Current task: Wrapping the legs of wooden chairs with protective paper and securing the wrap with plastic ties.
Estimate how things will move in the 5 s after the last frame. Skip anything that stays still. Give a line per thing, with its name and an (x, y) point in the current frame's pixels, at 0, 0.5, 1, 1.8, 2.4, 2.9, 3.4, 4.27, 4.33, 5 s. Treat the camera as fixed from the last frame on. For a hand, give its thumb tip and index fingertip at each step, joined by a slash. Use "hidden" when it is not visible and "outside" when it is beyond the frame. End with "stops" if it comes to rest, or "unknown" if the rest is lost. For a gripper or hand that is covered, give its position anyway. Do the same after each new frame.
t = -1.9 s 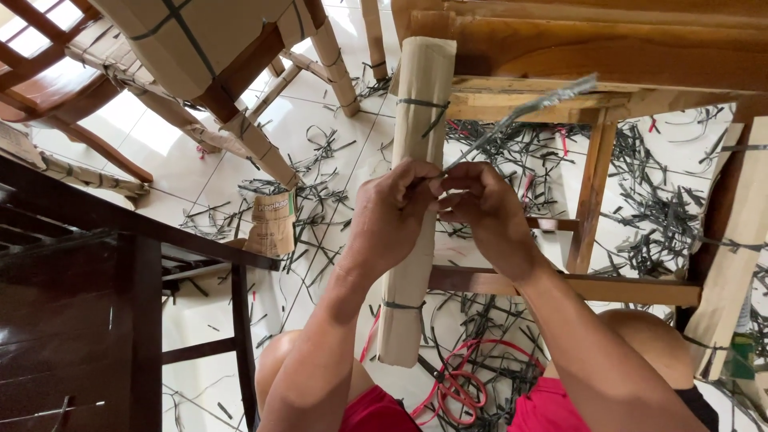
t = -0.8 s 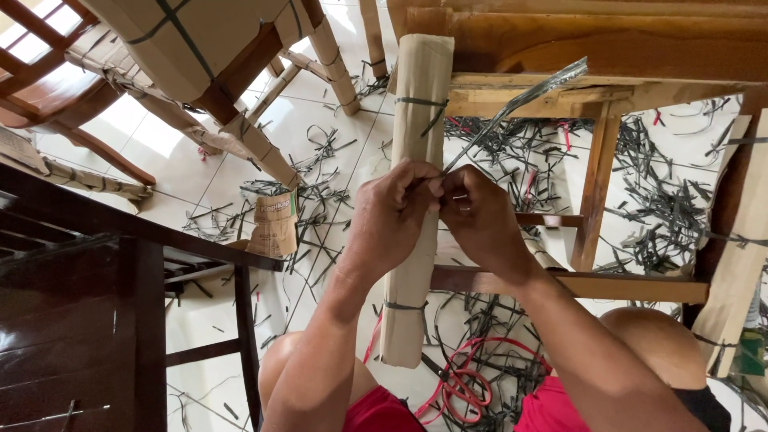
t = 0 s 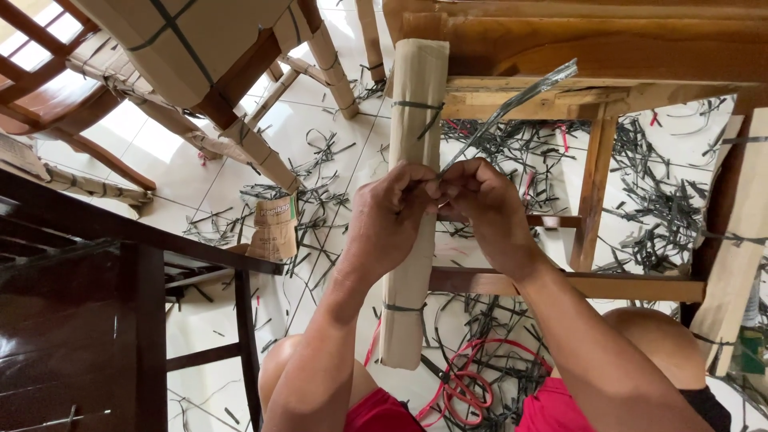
dark grey plastic tie strip: (460, 154) (447, 153) (428, 159) (417, 164) (432, 162) (443, 163) (437, 163) (422, 163) (423, 163) (434, 169)
left hand: (425, 188)/(435, 183) (420, 190)/(429, 184) (425, 192)/(426, 187) (420, 187)/(420, 188) (430, 195)/(429, 192) (432, 196)/(437, 192) (427, 191)/(433, 189) (423, 190)/(423, 191) (422, 192)/(424, 193) (426, 192)/(434, 185)
right hand: (444, 192)/(441, 177) (439, 216)/(432, 197) (447, 200)/(445, 189) (457, 187)/(455, 193) (434, 199)/(438, 198) (441, 186)/(432, 178) (442, 191)/(441, 185) (437, 196)/(430, 187) (433, 201)/(430, 190) (439, 199)/(444, 194)

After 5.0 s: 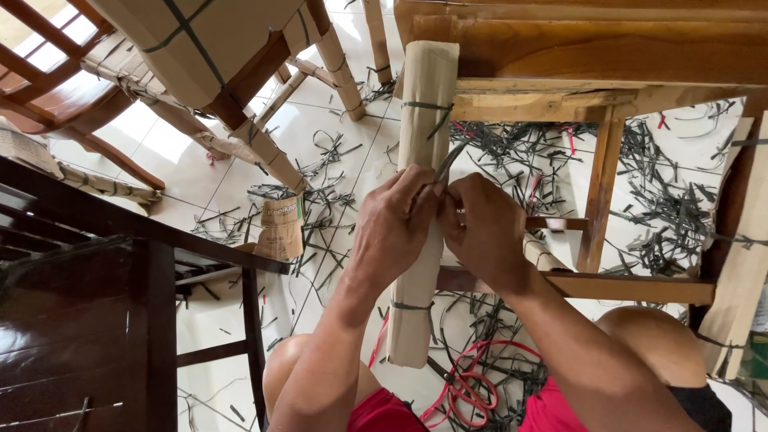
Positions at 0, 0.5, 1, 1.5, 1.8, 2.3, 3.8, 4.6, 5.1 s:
dark grey plastic tie strip: (442, 169) (430, 165) (434, 167) (446, 200) (425, 204) (432, 199) (412, 203) (412, 202) (425, 197)
left hand: (435, 191)/(442, 184) (436, 190)/(436, 189) (437, 190)/(437, 193) (434, 192)/(449, 186) (425, 190)/(443, 184) (428, 188)/(442, 184) (393, 198)/(403, 177) (399, 182)/(422, 185) (409, 198)/(405, 169)
right hand: (446, 199)/(451, 194) (446, 195)/(451, 189) (461, 180)/(447, 165) (451, 183)/(455, 193) (450, 187)/(449, 191) (461, 176)/(457, 184) (447, 180)/(450, 182) (446, 181)/(449, 183) (456, 173)/(457, 175)

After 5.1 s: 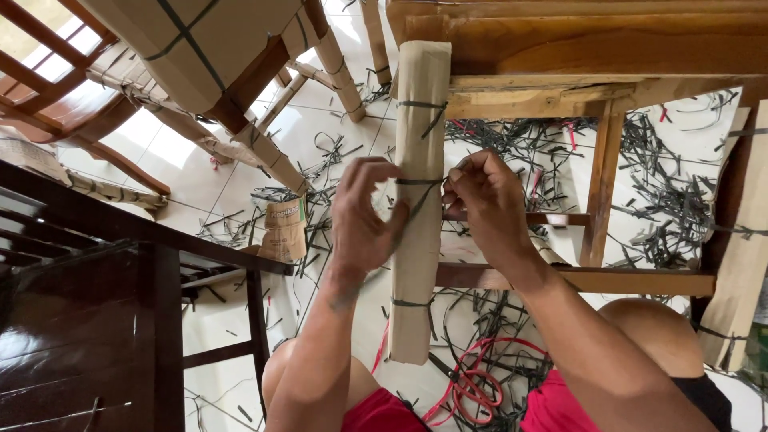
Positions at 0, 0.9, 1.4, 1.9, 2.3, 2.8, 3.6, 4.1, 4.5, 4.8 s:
dark grey plastic tie strip: (424, 197) (423, 215) (415, 211) (410, 209) (410, 209) (427, 208) (460, 168) (455, 166) (461, 186) (469, 189)
left hand: (406, 198)/(402, 169) (445, 191)/(442, 187) (443, 187)/(442, 189) (437, 184)/(438, 187) (433, 181)/(431, 189) (454, 180)/(453, 198) (465, 174)/(455, 177) (444, 190)/(458, 181) (447, 190)/(455, 181) (467, 188)/(458, 183)
right hand: (453, 173)/(455, 174) (447, 172)/(447, 180) (447, 170)/(445, 173) (444, 176)/(439, 175) (442, 178)/(447, 184) (435, 196)/(451, 192) (463, 187)/(453, 198) (465, 188)/(457, 196) (467, 184)/(463, 194) (468, 183)/(467, 195)

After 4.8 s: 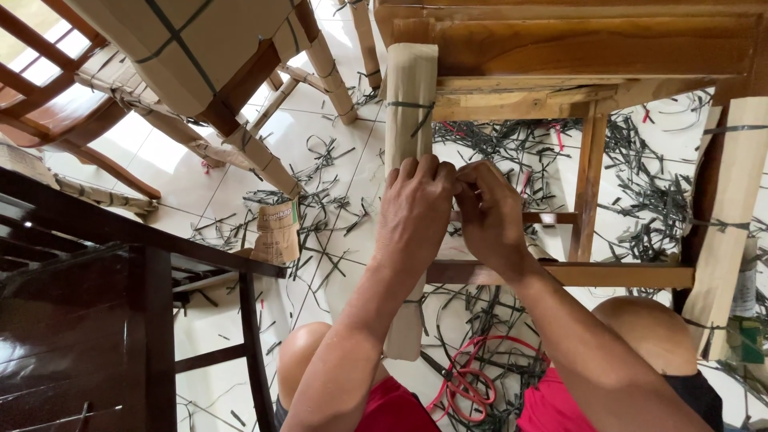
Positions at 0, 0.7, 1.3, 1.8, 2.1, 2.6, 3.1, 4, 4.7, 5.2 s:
dark grey plastic tie strip: (456, 184) (452, 187) (442, 184) (441, 183) (440, 182) (457, 157) (457, 157) (430, 182) (432, 181) (445, 173)
left hand: (454, 182)/(445, 178) (443, 186)/(450, 181) (438, 182)/(439, 182) (433, 187)/(440, 181) (437, 186)/(440, 184) (430, 175)/(430, 168) (435, 196)/(434, 166) (427, 191)/(428, 167) (427, 188)/(429, 178) (425, 178)/(429, 174)
right hand: (455, 178)/(455, 189) (446, 192)/(438, 169) (443, 190)/(435, 178) (441, 185)/(439, 181) (440, 186)/(439, 184) (446, 189)/(440, 180) (445, 184)/(433, 175) (443, 183)/(434, 179) (444, 176)/(435, 175) (475, 166)/(482, 147)

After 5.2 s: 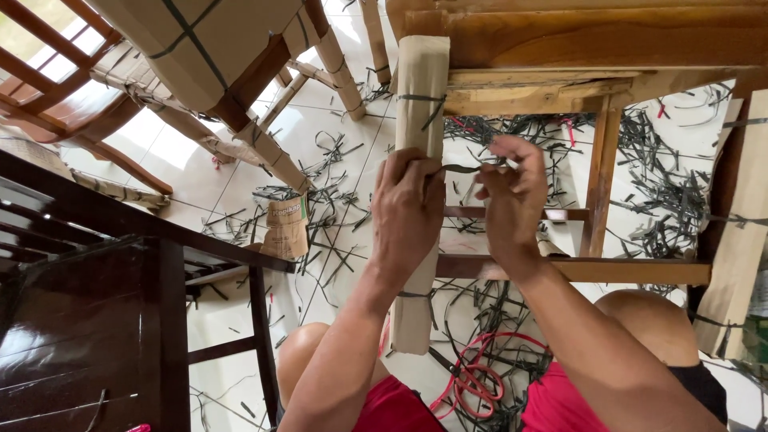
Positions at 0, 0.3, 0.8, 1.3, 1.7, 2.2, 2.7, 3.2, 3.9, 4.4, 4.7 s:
dark grey plastic tie strip: (457, 168) (448, 172) (433, 178) (434, 194) (430, 196) (413, 203) (412, 203) (405, 188) (403, 192) (440, 190) (453, 153)
left hand: (437, 173)/(442, 169) (433, 171)/(433, 169) (423, 176)/(427, 174) (428, 197)/(435, 190) (422, 199)/(429, 191) (426, 206)/(425, 204) (426, 199)/(428, 198) (423, 175)/(428, 176) (423, 175)/(426, 179) (435, 169)/(441, 167) (445, 158)/(440, 164)
right hand: (488, 161)/(495, 141) (470, 175)/(464, 160) (456, 164)/(443, 161) (448, 170)/(449, 172) (482, 152)/(463, 156) (453, 168)/(447, 169) (451, 167)/(453, 172) (452, 171)/(448, 168) (448, 172)/(447, 186) (454, 175)/(453, 189) (461, 177)/(454, 189)

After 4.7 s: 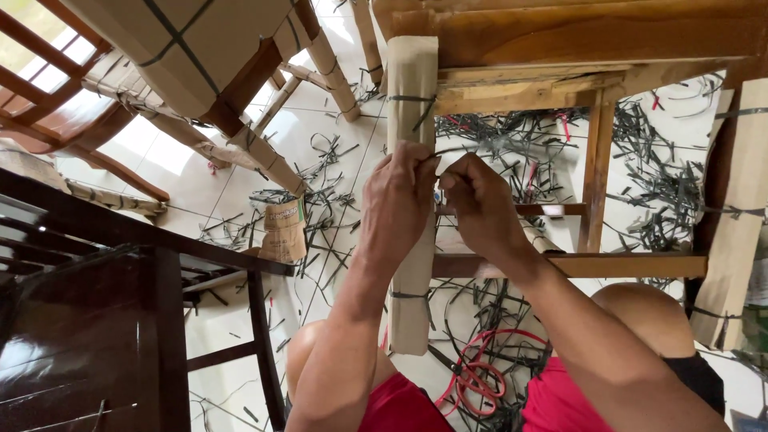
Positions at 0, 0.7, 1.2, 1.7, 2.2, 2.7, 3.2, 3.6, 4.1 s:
dark grey plastic tie strip: (442, 152) (441, 186) (436, 181) (436, 175) (434, 179) (434, 181) (433, 185) (436, 180) (437, 178)
left hand: (433, 158)/(428, 163) (432, 183)/(443, 174) (428, 179)/(440, 171) (424, 181)/(407, 138) (430, 187)/(414, 143) (427, 192)/(403, 135) (419, 187)/(407, 136) (421, 183)/(426, 164) (436, 185)/(434, 179)
right hand: (451, 176)/(443, 188) (449, 171)/(446, 171) (448, 166)/(448, 170) (446, 162)/(445, 169) (443, 167)/(450, 169) (439, 183)/(428, 167) (447, 184)/(433, 176) stops

